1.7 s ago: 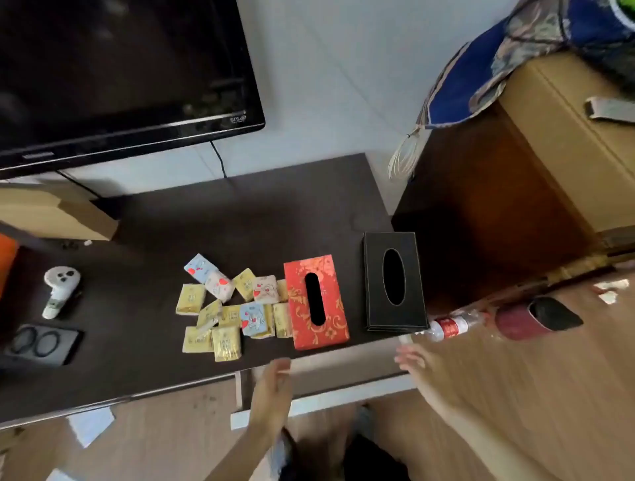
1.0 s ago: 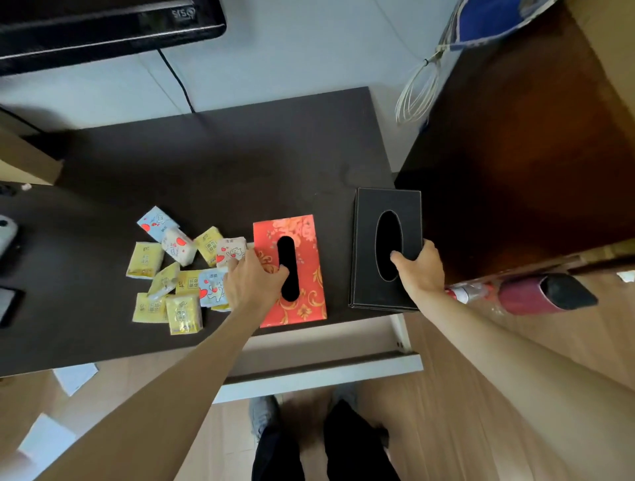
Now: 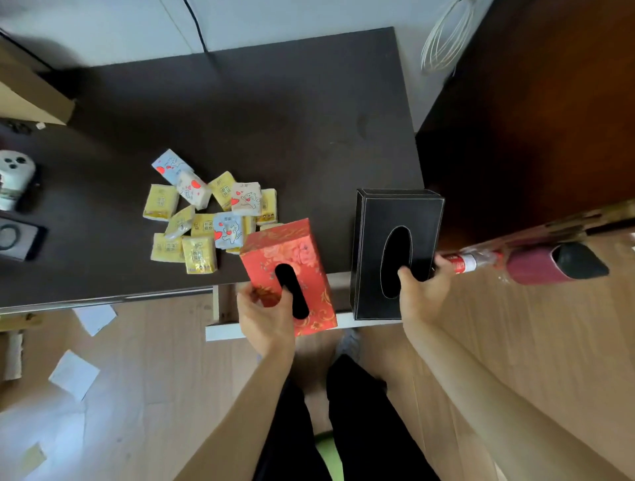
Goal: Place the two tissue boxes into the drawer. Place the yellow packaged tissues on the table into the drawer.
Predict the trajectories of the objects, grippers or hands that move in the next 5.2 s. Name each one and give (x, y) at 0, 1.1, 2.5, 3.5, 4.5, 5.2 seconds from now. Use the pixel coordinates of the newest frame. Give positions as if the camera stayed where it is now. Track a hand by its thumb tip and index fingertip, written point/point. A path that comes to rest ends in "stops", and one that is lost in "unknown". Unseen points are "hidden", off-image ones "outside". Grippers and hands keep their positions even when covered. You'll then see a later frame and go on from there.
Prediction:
red floral tissue box: (289, 278) (320, 361) (333, 358) (322, 372) stops
black leather tissue box: (396, 255) (380, 345) (388, 344) (368, 342) stops
yellow tissue pack: (199, 254) (199, 254) (199, 254) (199, 254) (216, 332) (264, 314)
yellow tissue pack: (270, 227) (270, 227) (270, 227) (270, 227) (264, 317) (278, 315)
left hand: (287, 283)/(261, 284) (316, 356)/(295, 355) (325, 328)/(322, 307) (239, 319)/(248, 306) (226, 350)/(216, 312) (272, 322)/(263, 301)
right hand: (401, 269)/(426, 254) (389, 353)/(412, 339) (391, 316)/(378, 283) (314, 286)/(300, 276) (253, 332)/(259, 296) (277, 341)/(270, 287)

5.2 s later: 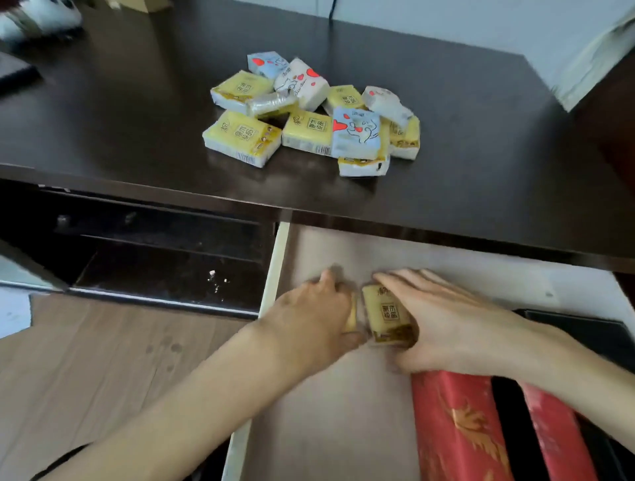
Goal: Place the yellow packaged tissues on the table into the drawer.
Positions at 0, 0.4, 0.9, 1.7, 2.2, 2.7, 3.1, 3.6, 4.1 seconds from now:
yellow tissue pack: (349, 312) (341, 329) (339, 310) (350, 298) (344, 299) (344, 299) (344, 299) (344, 299) hidden
yellow tissue pack: (242, 138) (242, 138) (242, 138) (242, 138) (242, 138) (227, 150) (181, 165) (176, 183) (324, 323)
yellow tissue pack: (272, 104) (272, 104) (272, 104) (272, 104) (265, 109) (259, 114) (249, 151) (259, 158) (384, 338)
left hand: (368, 329)/(349, 290) (334, 372)/(333, 309) (326, 334)/(345, 282) (346, 322)/(348, 280) (279, 157)/(269, 114) (236, 173)/(208, 158) (189, 191)/(150, 138) (185, 217)/(149, 139) (324, 362)/(332, 290)
right hand: (386, 364)/(369, 267) (397, 362)/(383, 308) (383, 348)/(373, 266) (393, 327)/(377, 275) (395, 191)/(380, 177) (278, 128)/(258, 106) (258, 173)/(255, 167) (260, 174)/(242, 143) (400, 350)/(377, 337)

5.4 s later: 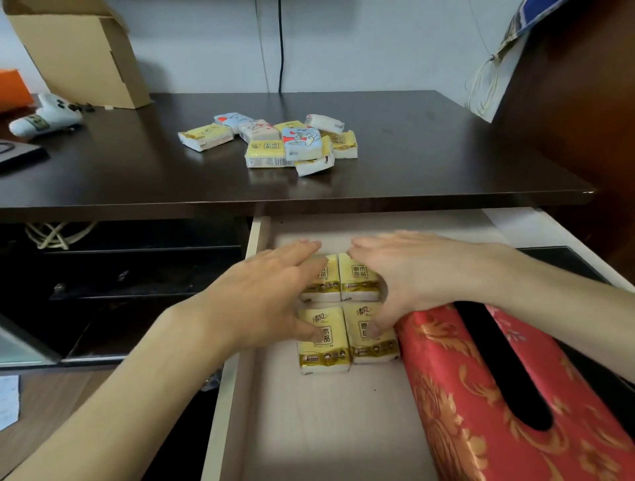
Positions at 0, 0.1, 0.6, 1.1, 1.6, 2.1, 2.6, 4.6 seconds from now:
yellow tissue pack: (323, 278) (326, 278) (330, 286) (330, 289) (323, 287) stops
yellow tissue pack: (359, 277) (358, 278) (355, 284) (366, 289) (363, 285) stops
yellow tissue pack: (266, 154) (266, 154) (266, 154) (266, 154) (266, 154) (243, 172) (266, 187) (338, 446)
yellow tissue pack: (343, 145) (343, 145) (343, 145) (343, 145) (343, 145) (382, 161) (390, 174) (398, 423)
left hand: (326, 337)/(333, 257) (324, 344)/(327, 274) (330, 343)/(328, 297) (346, 316)/(339, 286) (290, 175)/(271, 145) (255, 180)/(237, 164) (277, 200)/(260, 149) outside/(351, 424)
right hand: (363, 338)/(358, 273) (370, 350)/(371, 290) (366, 331)/(378, 291) (347, 279)/(351, 272) (359, 166)/(353, 160) (376, 176)/(401, 178) (388, 199)/(378, 152) (408, 472)/(368, 389)

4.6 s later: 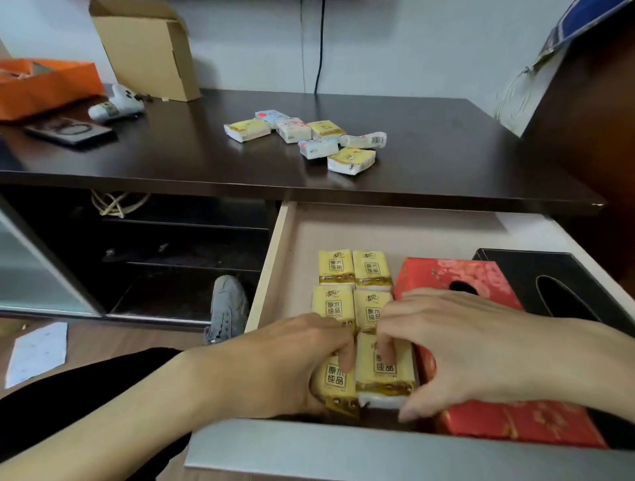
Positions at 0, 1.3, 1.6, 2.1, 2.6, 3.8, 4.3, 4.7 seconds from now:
yellow tissue pack: (336, 267) (336, 267) (340, 269) (343, 286) (337, 283) stops
yellow tissue pack: (371, 268) (371, 268) (369, 271) (372, 290) (373, 283) stops
yellow tissue pack: (333, 303) (340, 337) (334, 331) stops
yellow tissue pack: (372, 308) (381, 340) stops
yellow tissue pack: (385, 369) (385, 396) (385, 396) (385, 396) (385, 396) (385, 396) (385, 396) hidden
yellow tissue pack: (247, 129) (247, 129) (247, 129) (247, 129) (247, 129) (260, 168) (291, 261) (334, 386)
yellow tissue pack: (351, 161) (351, 161) (351, 161) (351, 161) (348, 158) (353, 156) (396, 324) (393, 347)
left hand: (333, 418)/(347, 370) (350, 380)/(351, 332) (343, 286)/(341, 270) (327, 291)/(337, 299) (287, 167)/(299, 156) (264, 184)/(266, 158) unknown
right hand: (389, 409)/(365, 348) (368, 363)/(393, 339) (372, 268)/(367, 269) (377, 279)/(364, 289) (356, 157)/(354, 156) (347, 172)/(356, 152) (396, 363)/(394, 311) unknown

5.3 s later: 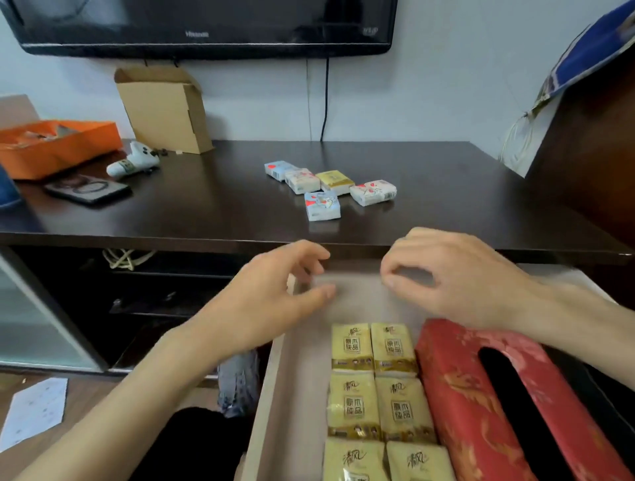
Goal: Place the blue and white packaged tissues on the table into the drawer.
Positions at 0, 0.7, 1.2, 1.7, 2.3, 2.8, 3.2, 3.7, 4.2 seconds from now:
blue cartoon tissue pack: (321, 205) (248, 202) (246, 205) (277, 222) (315, 258) (358, 382) (357, 392) (347, 372) (346, 374)
blue cartoon tissue pack: (281, 170) (281, 170) (265, 158) (325, 213) (365, 259) (407, 393) (406, 392) (407, 319) (395, 346)
left hand: (337, 290)/(335, 259) (252, 204)/(242, 202) (248, 209)/(238, 202) (281, 231)/(272, 222) (324, 281)/(309, 227) (364, 430)/(369, 360) (359, 431)/(369, 373) (355, 416)/(364, 343) (352, 418)/(359, 351)
right hand: (387, 275)/(393, 287) (311, 168)/(307, 169) (267, 167)/(278, 156) (309, 229)/(340, 217) (353, 283)/(366, 248) (403, 446)/(401, 377) (398, 436)/(400, 375) (423, 365)/(397, 310) (407, 338)/(393, 330)

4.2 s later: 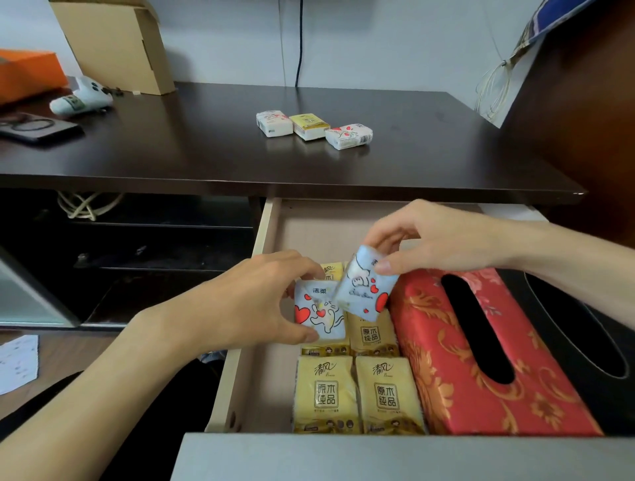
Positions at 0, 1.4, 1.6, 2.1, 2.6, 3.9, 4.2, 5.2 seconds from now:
yellow tissue pack: (309, 126) (309, 126) (309, 126) (309, 126) (309, 126) (309, 126) (309, 126) (351, 188)
blue cartoon tissue pack: (319, 309) (326, 328) stops
blue cartoon tissue pack: (366, 283) (374, 326) stops
white cartoon tissue pack: (274, 123) (274, 123) (280, 122) (285, 137) (292, 161) (324, 274) stops
white cartoon tissue pack: (348, 136) (351, 134) (348, 131) (345, 135) (343, 132) (365, 276) stops
left hand: (323, 337)/(330, 280) (294, 159)/(301, 145) (287, 148)/(277, 115) (292, 145)/(277, 136) (296, 173)/(284, 156) (327, 282)/(331, 253) (330, 282)/(336, 254) (298, 231)/(300, 235)
right hand: (377, 267)/(363, 260) (349, 146)/(353, 126) (331, 137)/(356, 116) (333, 143)/(347, 139) (332, 150)/(347, 121) (372, 272)/(356, 265) (368, 255)/(352, 246) (358, 178)/(334, 186)

